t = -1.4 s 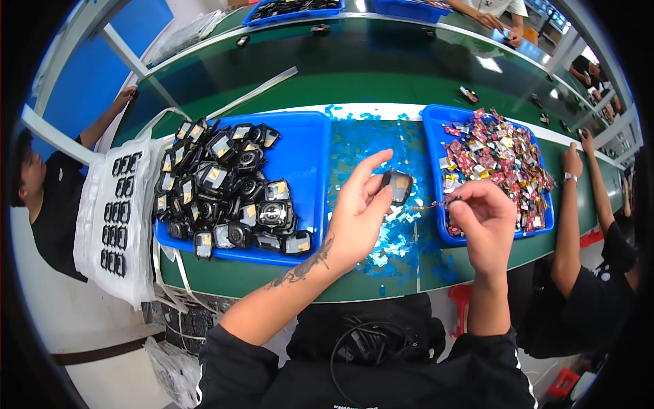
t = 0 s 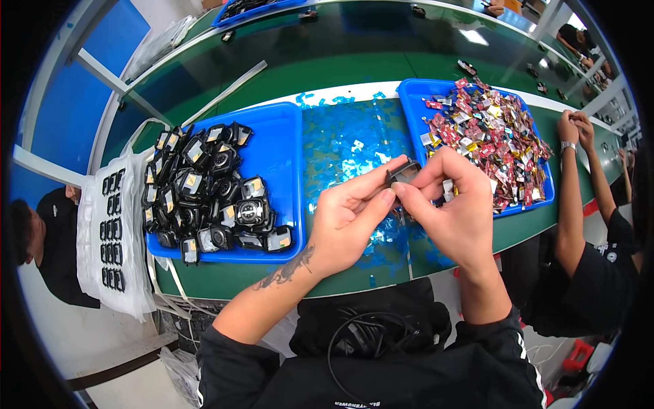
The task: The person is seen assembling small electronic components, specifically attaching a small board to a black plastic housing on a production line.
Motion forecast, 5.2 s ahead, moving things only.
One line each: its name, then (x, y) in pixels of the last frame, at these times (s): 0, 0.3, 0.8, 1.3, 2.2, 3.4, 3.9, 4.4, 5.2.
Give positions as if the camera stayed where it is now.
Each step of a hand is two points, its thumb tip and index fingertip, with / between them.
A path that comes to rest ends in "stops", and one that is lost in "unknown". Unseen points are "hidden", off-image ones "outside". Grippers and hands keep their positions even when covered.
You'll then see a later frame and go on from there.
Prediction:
black plastic housing: (404, 173) (397, 172) (397, 182) (401, 194) (403, 193) (353, 96) (365, 79) (377, 61) (377, 61)
red circuit board with battery: (402, 206) (407, 205) (409, 211) (417, 220) (419, 205) (357, 104) (366, 81) (376, 57) (376, 57)
black plastic housing: hidden hidden hidden hidden hidden hidden hidden (273, 132) (356, 170)
left hand: (392, 194)/(398, 159) (384, 183)/(388, 144) (394, 207)/(413, 188) (399, 225)/(407, 208) (407, 214)/(408, 212) (398, 192)/(345, 129) (425, 244)/(451, 249) (338, 192)/(252, 162) (366, 164)/(358, 157)
right hand: (403, 187)/(420, 188) (419, 186)/(435, 174) (421, 211)/(421, 200) (431, 215)/(434, 210) (428, 210)/(439, 180) (389, 96)/(382, 63) (302, 86)/(303, 77) (286, 127)/(293, 118) (449, 121)/(450, 117)

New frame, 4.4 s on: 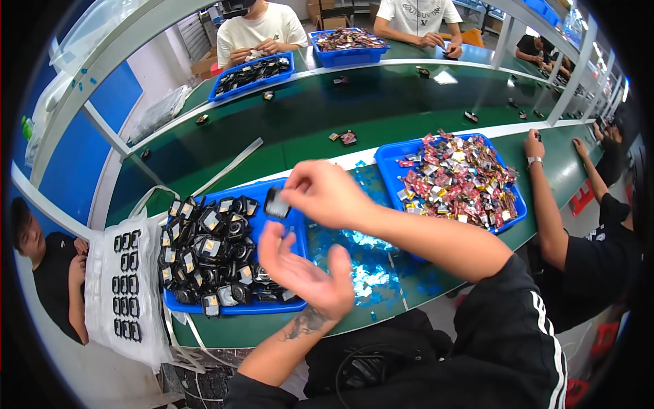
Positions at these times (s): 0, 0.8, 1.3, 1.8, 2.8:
black plastic housing: (277, 203) (346, 229) (351, 226) (361, 234) (377, 224)
red circuit board with battery: hidden hidden (420, 211) (390, 241) (382, 249)
left hand: (335, 246)/(270, 229) (353, 223)/(346, 218) (370, 232)/(367, 205) (387, 248)/(384, 240) (377, 243)/(376, 210)
right hand: (287, 199)/(291, 192) (419, 173)/(420, 169) (431, 206)/(425, 195) (399, 247)/(401, 240) (383, 237)/(382, 228)

